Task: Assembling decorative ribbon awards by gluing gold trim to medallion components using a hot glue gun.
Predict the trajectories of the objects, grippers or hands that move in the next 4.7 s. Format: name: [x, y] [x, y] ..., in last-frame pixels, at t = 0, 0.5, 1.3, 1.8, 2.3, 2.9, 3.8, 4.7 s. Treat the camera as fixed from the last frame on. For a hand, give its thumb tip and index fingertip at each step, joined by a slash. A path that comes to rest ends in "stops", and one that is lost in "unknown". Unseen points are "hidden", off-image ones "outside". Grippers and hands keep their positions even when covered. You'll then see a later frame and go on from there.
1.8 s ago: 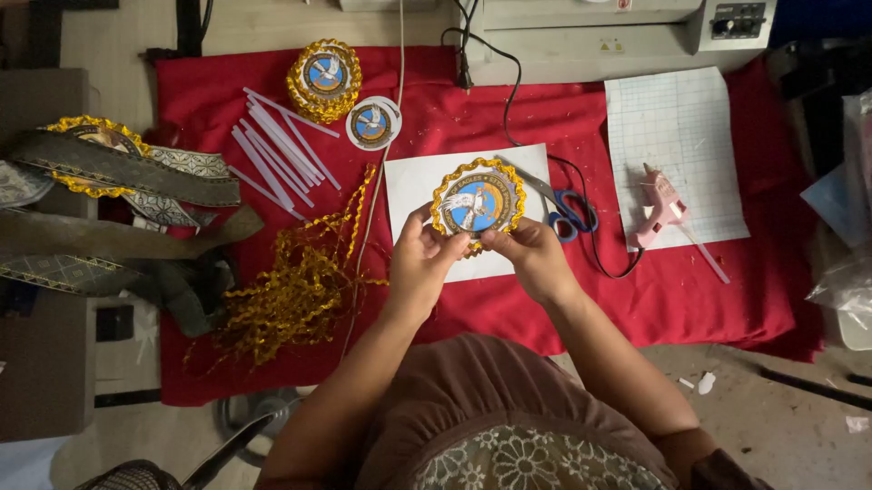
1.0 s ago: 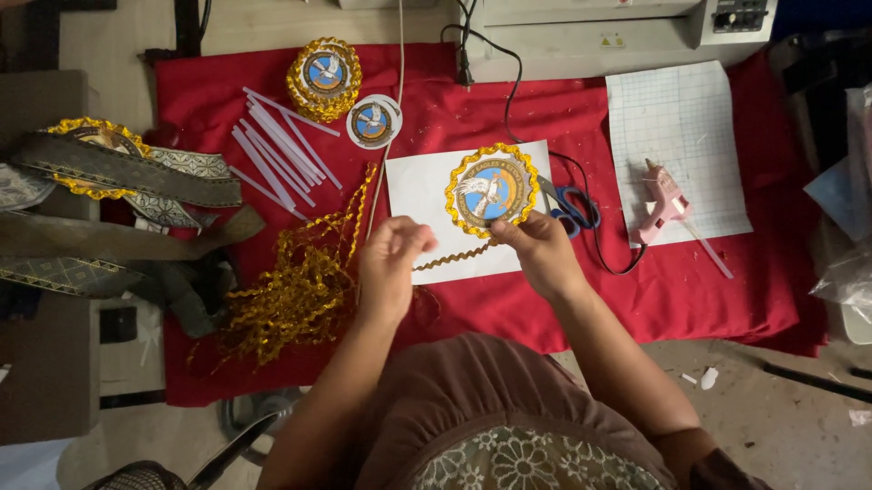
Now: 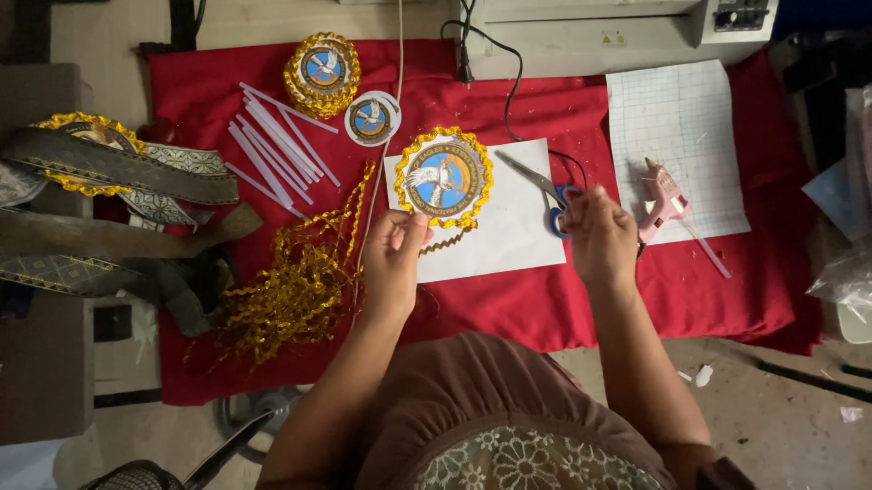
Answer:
gold-trimmed eagle medallion: [443, 177] [457, 181] [458, 215] [473, 232] [476, 244] [470, 231] [456, 214] [463, 217]
gold twisted trim strand: [441, 245] [441, 245] [395, 267] [395, 275] [394, 274] [389, 269] stops
left hand: [421, 218]/[423, 229] [433, 227]/[438, 235] [483, 246]/[490, 242] [495, 267]/[500, 257] [498, 268]/[503, 252] [492, 262]/[500, 262] [488, 250]/[492, 248] [491, 246]/[487, 223]
right hand: [596, 193]/[581, 207] [530, 236]/[524, 259] [514, 249]/[521, 245] [524, 259]/[543, 274] [525, 259]/[541, 265] [520, 254]/[531, 247] [513, 242]/[523, 228] [506, 233]/[502, 238]

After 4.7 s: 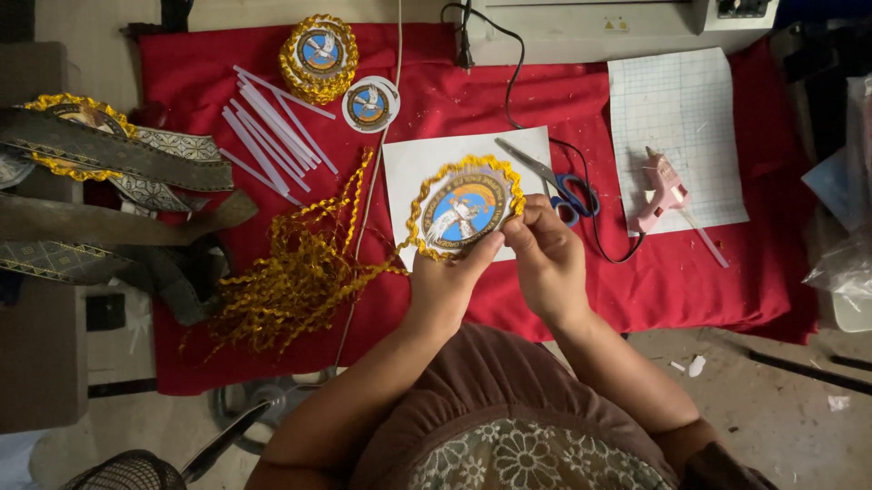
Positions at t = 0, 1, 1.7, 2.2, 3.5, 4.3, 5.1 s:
gold-trimmed eagle medallion: [466, 210] [450, 209] [423, 191] [399, 181] [403, 151] [407, 174] [414, 179]
blue-handled scissors: [553, 178] [553, 178] [553, 178] [553, 178] [501, 300] [484, 273] [506, 218]
gold twisted trim strand: [391, 260] [386, 269] [474, 236] hidden hidden hidden hidden
left hand: [495, 239]/[491, 216] [485, 242]/[482, 223] [458, 228]/[455, 214] [434, 215]/[432, 208] [445, 191]/[442, 188] [445, 217]/[434, 182] [457, 230]/[446, 199]
right hand: [510, 226]/[505, 231] [535, 222]/[528, 206] [495, 239]/[506, 229] [585, 213]/[588, 208] [515, 365]/[481, 320] [478, 332]/[470, 275] [492, 260]/[529, 211]

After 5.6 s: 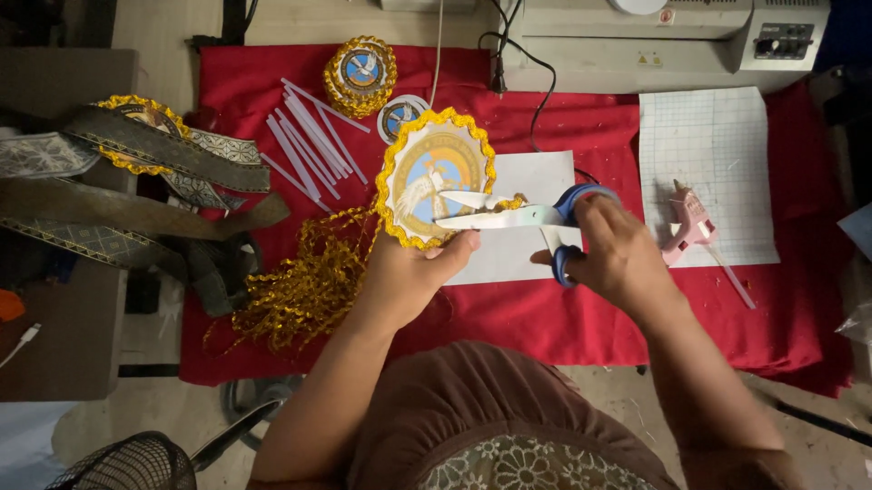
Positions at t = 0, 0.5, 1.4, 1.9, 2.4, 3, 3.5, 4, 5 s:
gold-trimmed eagle medallion: [436, 178] [439, 173] [452, 179] [453, 179] [448, 179] [503, 196] [499, 174] [554, 185] [556, 190]
blue-handled scissors: [537, 218] [549, 214] [570, 212] [608, 190] [587, 222] [609, 232] stops
left hand: [473, 239]/[468, 203] [475, 240]/[477, 213] [482, 245]/[485, 217] [469, 239]/[472, 204] [475, 232]/[475, 211] [502, 246]/[508, 231] [478, 221]/[475, 208] [489, 204]/[474, 180] [503, 222]/[497, 206]
right hand: [539, 261]/[581, 215] [556, 254]/[598, 212] [592, 240]/[621, 204] [584, 243]/[623, 193] [578, 256]/[599, 234] [528, 238]/[521, 230] [577, 225]/[579, 264] [553, 223]/[520, 225] [543, 235]/[522, 220]

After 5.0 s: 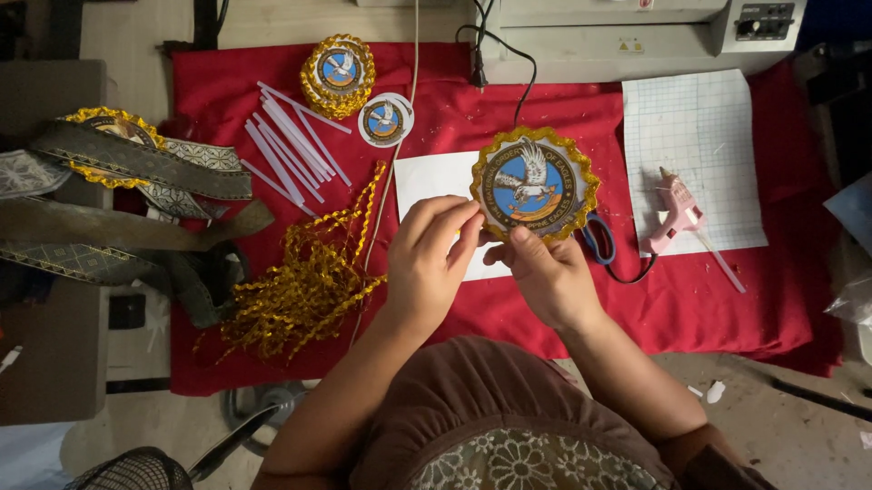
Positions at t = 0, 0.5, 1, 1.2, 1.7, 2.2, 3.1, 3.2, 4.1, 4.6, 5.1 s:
gold-trimmed eagle medallion: [534, 185] [532, 182] [523, 190] [523, 181] [522, 183] [504, 198] [421, 181] [421, 181] [414, 188] [325, 98] [329, 64]
left hand: [481, 220]/[474, 204] [474, 216]/[470, 203] [477, 222]/[470, 224] [462, 219]/[469, 219] [357, 191]/[366, 210] [396, 196]/[413, 205] [388, 192]/[386, 202] [387, 192]/[387, 201] [398, 201]/[403, 206] [296, 90]/[299, 92] [293, 52]/[274, 46]
right hand: [524, 231]/[502, 216] [526, 226]/[497, 214] [522, 228]/[494, 219] [524, 219]/[491, 217] [528, 218]/[501, 213] [512, 231]/[483, 233] [543, 210]/[534, 212] [537, 205]/[526, 197] [449, 178]/[438, 185] [451, 182]/[445, 180] [458, 184]/[457, 181]

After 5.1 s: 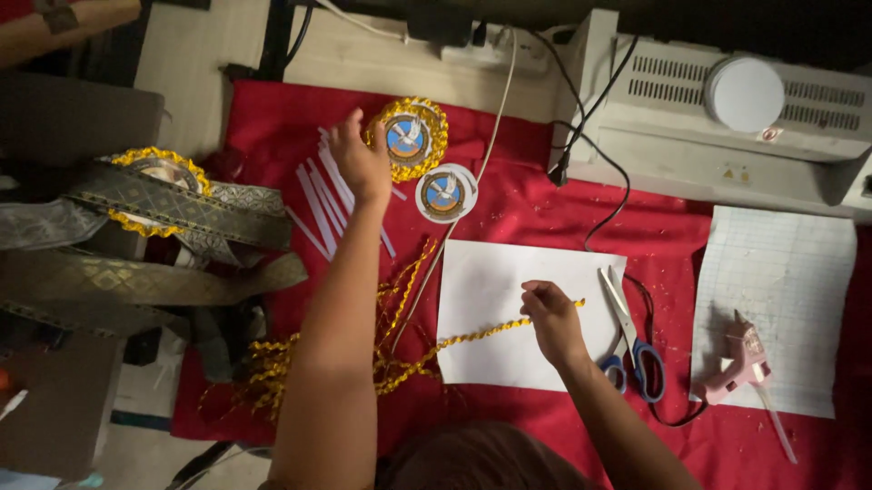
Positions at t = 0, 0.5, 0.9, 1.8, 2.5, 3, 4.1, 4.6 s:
untrimmed paper eagle disc: [443, 193] [443, 193] [448, 196] [440, 209] [439, 212] [548, 329] [534, 344] [514, 326]
gold twisted trim strand: [490, 331] [490, 331] [490, 331] [490, 331] [490, 331] [490, 331] [516, 316] [500, 356]
left hand: [380, 122]/[362, 113] [461, 219]/[422, 181] [459, 225]/[427, 183] [443, 243]/[426, 190] [442, 231]/[426, 192] [532, 312]/[537, 290] [506, 319]/[500, 317] [489, 357]/[489, 355]
right hand: [526, 294]/[524, 288] [541, 315]/[536, 317] [566, 367]/[561, 356] [562, 355]/[554, 354] [517, 285]/[509, 277] [576, 327]/[577, 318] [565, 350]/[563, 348] [510, 339]/[499, 342]

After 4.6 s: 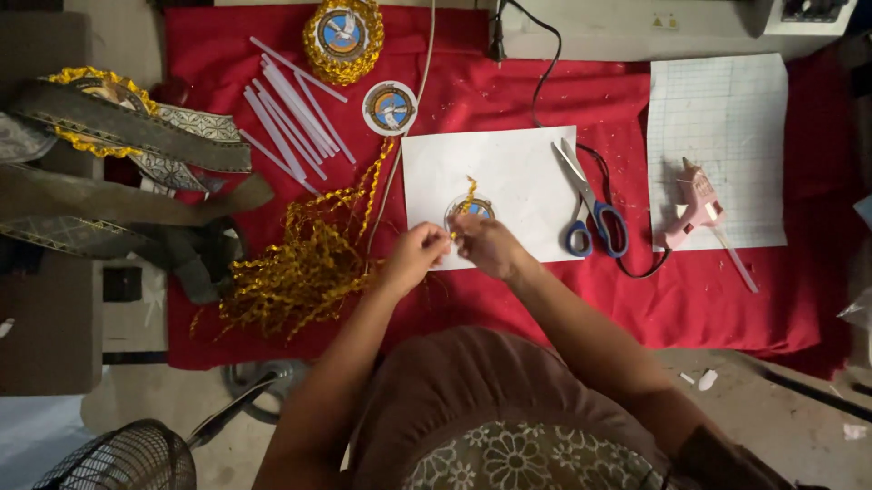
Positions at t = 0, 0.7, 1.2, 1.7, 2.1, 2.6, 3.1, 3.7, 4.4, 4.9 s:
pink hot glue gun: [698, 204] [698, 204] [698, 204] [697, 185] [707, 151] [672, 168] [512, 184] [491, 185] stops
gold twisted trim strand: [452, 235] [440, 236] [418, 253] [416, 253] [409, 249] stops
left hand: [444, 240]/[445, 240] [433, 233]/[425, 220] [473, 230]/[471, 226] [471, 239]/[477, 234] [479, 251]/[481, 246] [473, 248]/[471, 238] stops
right hand: [459, 218]/[450, 224] [477, 220]/[471, 215] [568, 212]/[568, 207] [675, 199]/[683, 213] [683, 179]/[706, 161] [660, 191]/[652, 189] [514, 201]/[521, 196] [498, 199]/[509, 196] stops

